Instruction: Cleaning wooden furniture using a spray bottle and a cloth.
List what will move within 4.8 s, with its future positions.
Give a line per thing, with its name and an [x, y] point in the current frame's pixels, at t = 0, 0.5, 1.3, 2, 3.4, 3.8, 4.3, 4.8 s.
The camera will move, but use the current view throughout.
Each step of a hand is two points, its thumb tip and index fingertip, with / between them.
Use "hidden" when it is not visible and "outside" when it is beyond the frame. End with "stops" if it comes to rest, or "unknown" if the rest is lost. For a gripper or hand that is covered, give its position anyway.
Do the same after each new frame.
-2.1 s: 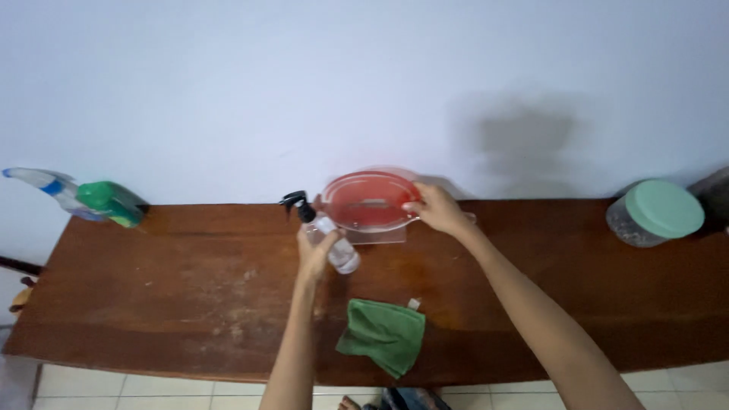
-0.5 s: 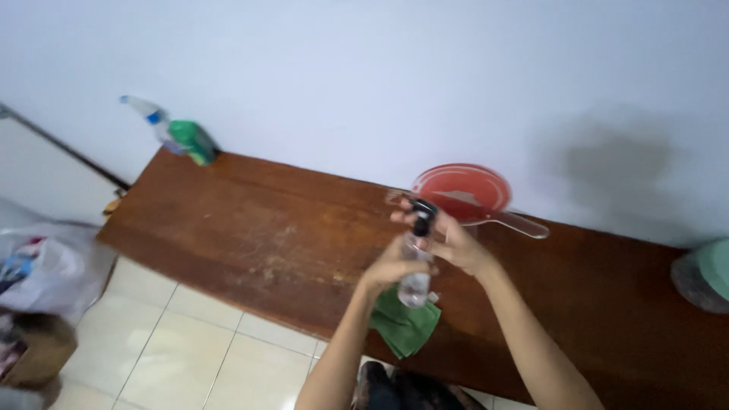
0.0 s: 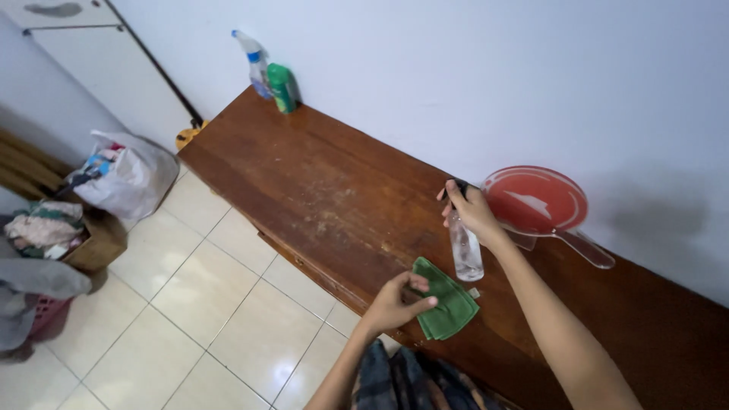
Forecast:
clear spray bottle with black trigger: [464, 237] [452, 227] [340, 199] [372, 191] [373, 279] [312, 318] [284, 303] [271, 263]
green cloth: [445, 303] [445, 303] [445, 303] [445, 303] [445, 303] [416, 309] [425, 249] [433, 370]
left hand: [435, 301]/[422, 279] [405, 305]/[397, 291] [363, 300]/[357, 289] [329, 281]/[323, 273] [395, 295]/[382, 241] [341, 315]/[327, 302] [308, 306]/[302, 286] [293, 271]/[292, 251]
right hand: [447, 182]/[441, 199] [426, 176]/[430, 191] [294, 152]/[317, 167] [332, 139]/[354, 158] [389, 251]/[377, 240] [387, 302]/[411, 274] [385, 229]/[421, 208] [437, 356]/[430, 365]

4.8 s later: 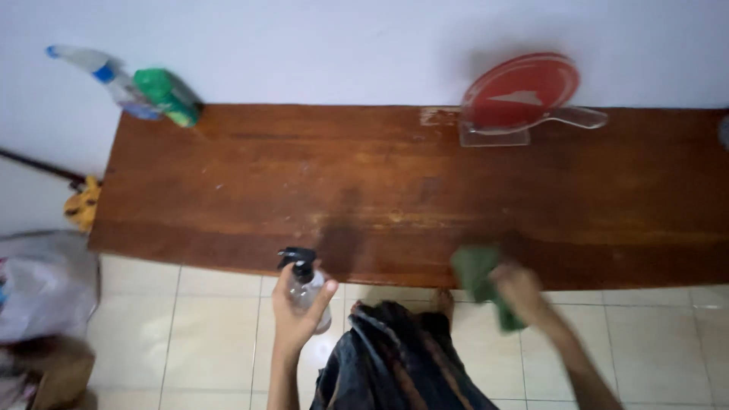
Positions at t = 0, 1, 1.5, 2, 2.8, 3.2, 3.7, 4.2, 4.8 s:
clear spray bottle with black trigger: [305, 292] [347, 338] [366, 334] [365, 286] [368, 273] [344, 256] [355, 252] [352, 254] [335, 259]
green cloth: [487, 282] [447, 217] [437, 185] [437, 175] [356, 149] [416, 148] [416, 161] [413, 144] [350, 139]
left hand: [335, 284]/[318, 265] [374, 327]/[356, 312] [394, 322]/[375, 309] [393, 278]/[374, 268] [393, 272]/[371, 253] [375, 260]/[359, 250] [386, 254]/[371, 236] [376, 243]/[355, 223] [357, 251]/[344, 246]
right hand: [496, 271]/[491, 282] [403, 223]/[429, 185] [390, 189]/[410, 153] [394, 174]/[406, 143] [326, 163]/[339, 128] [384, 137]/[406, 117] [385, 146]/[409, 123] [380, 131]/[408, 110] [314, 145]/[327, 122]

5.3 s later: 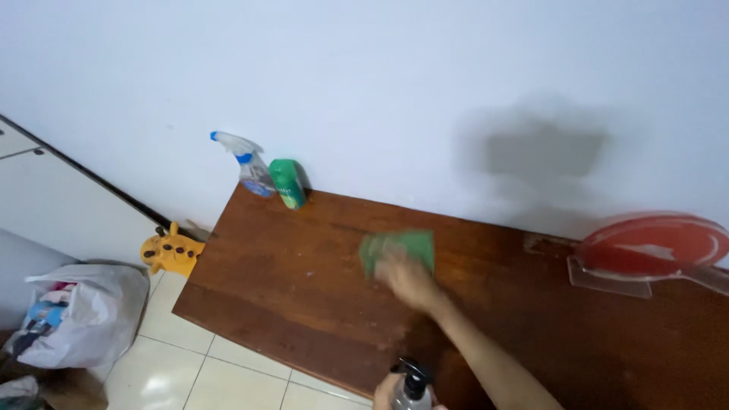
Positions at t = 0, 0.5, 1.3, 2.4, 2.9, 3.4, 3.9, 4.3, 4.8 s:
clear spray bottle with black trigger: [418, 404] [394, 400] outside outside outside outside outside outside outside
green cloth: [398, 254] [366, 262] [384, 241] [469, 398] [462, 370] [468, 367] [531, 363] [376, 355] [339, 249]
right hand: [388, 280]/[388, 272] [358, 284]/[353, 263] [351, 239]/[362, 222] [490, 386]/[478, 387] [426, 381]/[427, 345] [422, 387]/[431, 344] [486, 351]/[503, 324] [368, 377]/[355, 348] [315, 261]/[318, 238]

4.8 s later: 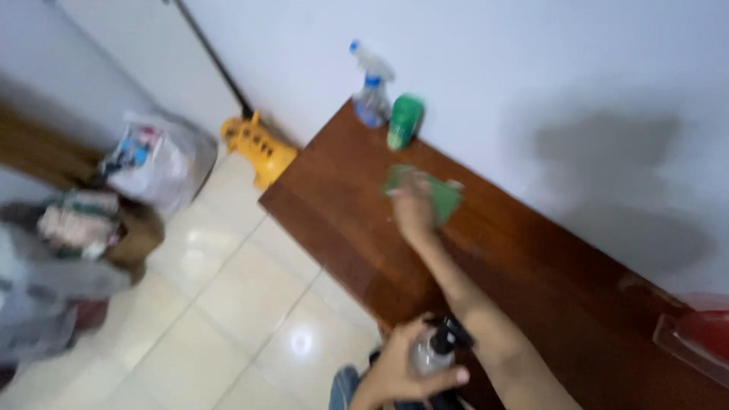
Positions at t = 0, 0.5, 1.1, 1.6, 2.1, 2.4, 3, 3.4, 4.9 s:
clear spray bottle with black trigger: [434, 351] [436, 340] [409, 343] [375, 330] [337, 289] [326, 264] [366, 247] [414, 309] [415, 296]
green cloth: [424, 195] [394, 213] [356, 210] [352, 207] [348, 239] [300, 207] [350, 289] [502, 304] [492, 307]
spray bottle with blue and white trigger: [371, 92] [371, 92] [371, 92] [371, 92] [371, 92] [371, 92] [371, 92] [371, 92] [399, 116]
green aerosol can: [404, 122] [404, 122] [404, 122] [404, 122] [404, 122] [404, 122] [404, 122] [404, 122] [583, 250]
left hand: [463, 377]/[457, 343] [447, 366]/[440, 326] [408, 364]/[400, 328] [360, 345]/[358, 314] [286, 280]/[299, 248] [290, 250]/[298, 222] [367, 251]/[372, 230] [435, 335]/[432, 309] [425, 132]/[408, 110]
right hand: [396, 197]/[407, 175] [347, 229]/[357, 195] [305, 225]/[315, 190] [289, 215]/[300, 181] [293, 235]/[288, 211] [258, 199]/[250, 180] [315, 291]/[316, 272] [473, 298]/[496, 281] [576, 260]/[613, 228]

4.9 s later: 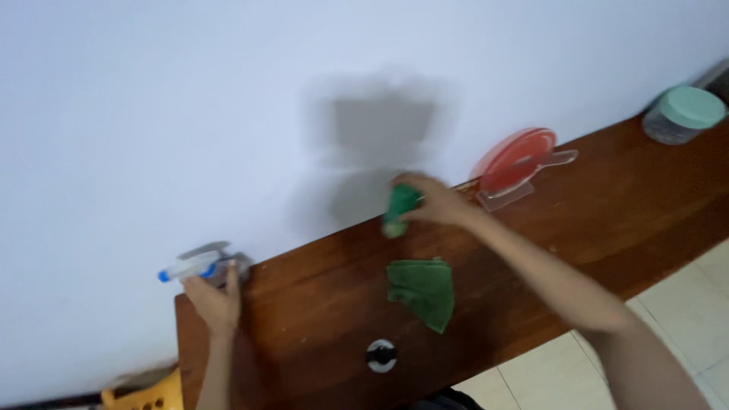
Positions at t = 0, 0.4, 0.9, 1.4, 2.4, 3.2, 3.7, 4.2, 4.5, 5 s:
clear spray bottle with black trigger: [382, 355] [382, 355] [382, 355] [382, 355] [391, 379] outside outside outside outside outside
green cloth: [423, 290] [423, 290] [423, 290] [423, 290] [373, 268] [354, 298] [257, 302] outside [263, 318] [271, 407]
spray bottle with blue and white trigger: [212, 271] [420, 188] [434, 177] [422, 181] [417, 206] stops
green aerosol can: [400, 210] [465, 173] [455, 176] [446, 193] stops
left hand: [240, 262]/[210, 264] [442, 194]/[427, 193] [449, 184]/[424, 171] [441, 193]/[397, 186] [380, 371]/[360, 360] outside/[270, 408] outside outside outside outside
right hand: [401, 221]/[392, 186] [475, 178]/[462, 149] [471, 177]/[463, 151] [461, 192]/[460, 173] [330, 268]/[343, 250] [312, 295]/[316, 304] [188, 309]/[197, 291] outside [199, 346]/[190, 325] outside

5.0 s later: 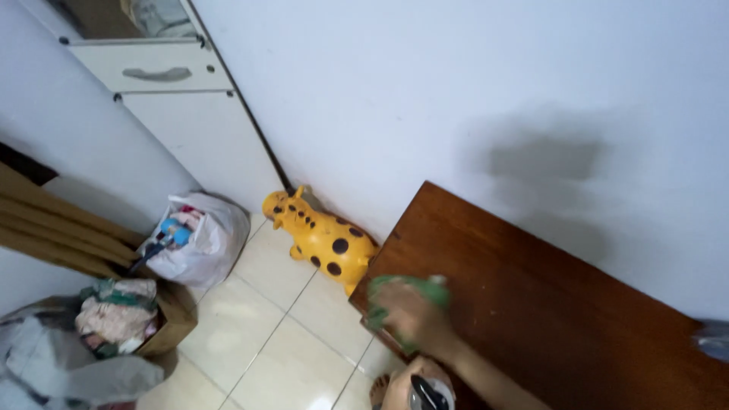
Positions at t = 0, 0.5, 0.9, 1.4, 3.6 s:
clear spray bottle with black trigger: [431, 394] [436, 372] [428, 386] outside outside
green cloth: [407, 305] [411, 319] [438, 232] [490, 302] [449, 381]
left hand: [429, 380]/[435, 383] [458, 392]/[449, 363] [449, 405]/[440, 378] outside [412, 409]/[419, 404]
right hand: [387, 317]/[380, 300] [396, 322]/[384, 301] [415, 238]/[410, 234] [451, 301]/[453, 287] [450, 338]/[411, 346]

